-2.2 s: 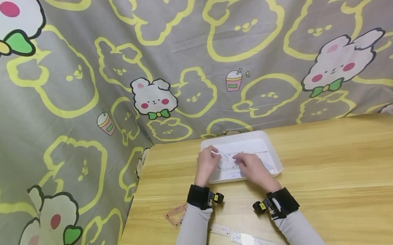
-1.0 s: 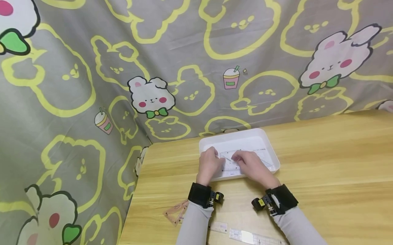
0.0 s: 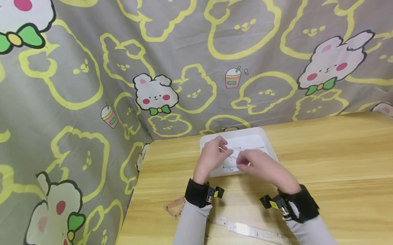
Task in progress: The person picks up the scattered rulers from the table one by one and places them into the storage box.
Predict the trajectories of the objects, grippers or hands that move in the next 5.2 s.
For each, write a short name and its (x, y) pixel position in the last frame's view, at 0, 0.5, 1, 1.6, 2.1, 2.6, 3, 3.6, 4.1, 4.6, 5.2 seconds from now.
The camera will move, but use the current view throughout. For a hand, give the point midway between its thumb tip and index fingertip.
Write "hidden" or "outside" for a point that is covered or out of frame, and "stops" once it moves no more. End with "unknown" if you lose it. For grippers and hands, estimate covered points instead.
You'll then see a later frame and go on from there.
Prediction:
long clear straight ruler: (255, 232) (255, 232) (255, 232) (256, 234) (252, 203) (244, 166) (240, 158) (236, 164) (233, 165) stops
left hand: (234, 149) (257, 208) (254, 232) (253, 232) (253, 197) (244, 165) (235, 156) (227, 163) (225, 167) (224, 165) (222, 165)
right hand: (241, 167) (271, 220) (270, 235) (271, 233) (265, 205) (253, 168) (255, 156) (250, 160) (248, 165) (247, 165) (248, 161)

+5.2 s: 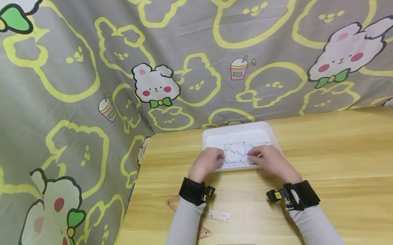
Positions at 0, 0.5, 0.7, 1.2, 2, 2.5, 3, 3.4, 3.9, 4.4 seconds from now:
short clear straight ruler: (214, 215) (214, 215) (214, 215) (210, 215) (210, 209) (215, 198) (221, 179) (234, 155) (232, 142) (220, 141)
left hand: (226, 161) (218, 158) (213, 177) (210, 212) (213, 213) (218, 203) (226, 179) (236, 157) (236, 142) (225, 141)
right hand: (253, 157) (245, 159) (229, 181) (221, 215) (221, 208) (224, 196) (227, 171) (245, 140) (241, 132) (228, 133)

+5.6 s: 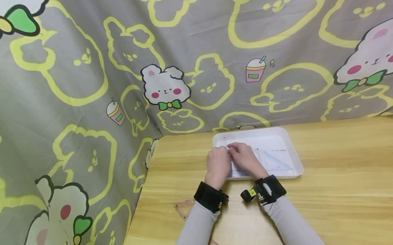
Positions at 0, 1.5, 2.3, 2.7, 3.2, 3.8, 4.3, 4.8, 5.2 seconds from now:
short clear straight ruler: (225, 146) (222, 167) stops
narrow pink set square: (184, 208) hidden hidden (191, 204) (190, 203) (199, 190) (221, 163) (230, 145) (233, 149)
left hand: (231, 156) (221, 150) (211, 202) (196, 206) (194, 205) (202, 187) (223, 164) (231, 143) (236, 143)
right hand: (234, 148) (230, 150) (232, 207) (211, 204) (204, 204) (214, 183) (233, 157) (238, 151) (245, 148)

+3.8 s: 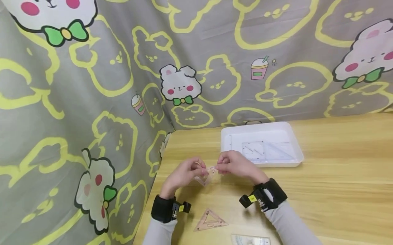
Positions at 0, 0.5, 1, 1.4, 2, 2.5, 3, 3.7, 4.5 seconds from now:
narrow pink set square: (207, 174) (227, 151) (236, 136) (239, 139) (236, 145) (237, 149) (238, 150) (238, 150) (234, 150)
left hand: (210, 171) (229, 151) (237, 134) (242, 134) (236, 133) (236, 136) (236, 139) (234, 139) (233, 126)
right hand: (221, 168) (238, 145) (243, 141) (249, 139) (248, 145) (247, 146) (248, 148) (249, 147) (234, 144)

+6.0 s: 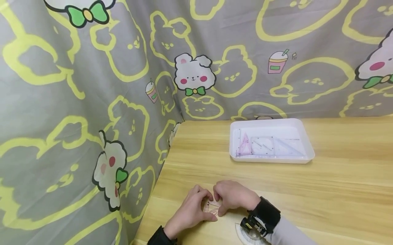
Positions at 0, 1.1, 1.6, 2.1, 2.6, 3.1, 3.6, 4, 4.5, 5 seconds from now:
wide pink set square: (212, 208) (230, 160) (249, 146) (253, 145) (262, 137) (274, 132) (277, 132) (278, 132) (282, 134) (284, 133)
left hand: (219, 212) (232, 154) (251, 140) (245, 140) (256, 138) (270, 133) (276, 131) (277, 133) stops
right hand: (224, 210) (242, 160) (259, 146) (265, 144) (277, 135) (290, 127) (289, 129) (287, 132) (295, 125) (294, 122)

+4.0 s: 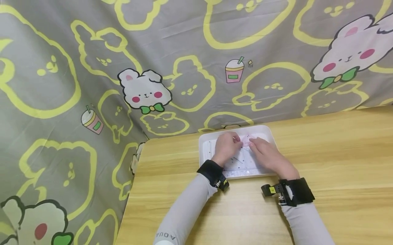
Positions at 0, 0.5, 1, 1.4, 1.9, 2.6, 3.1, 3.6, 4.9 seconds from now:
wide pink set square: (246, 142) (250, 143) (251, 144) (253, 147) (253, 147) (253, 147) (253, 147) (253, 147) hidden
clear protractor: outside outside outside outside outside outside outside (225, 204) (235, 142)
left hand: (245, 142) (249, 142) (247, 145) (238, 183) outside outside outside (223, 210) (233, 139)
right hand: (254, 141) (261, 134) (259, 132) (237, 185) outside outside outside (237, 216) (246, 140)

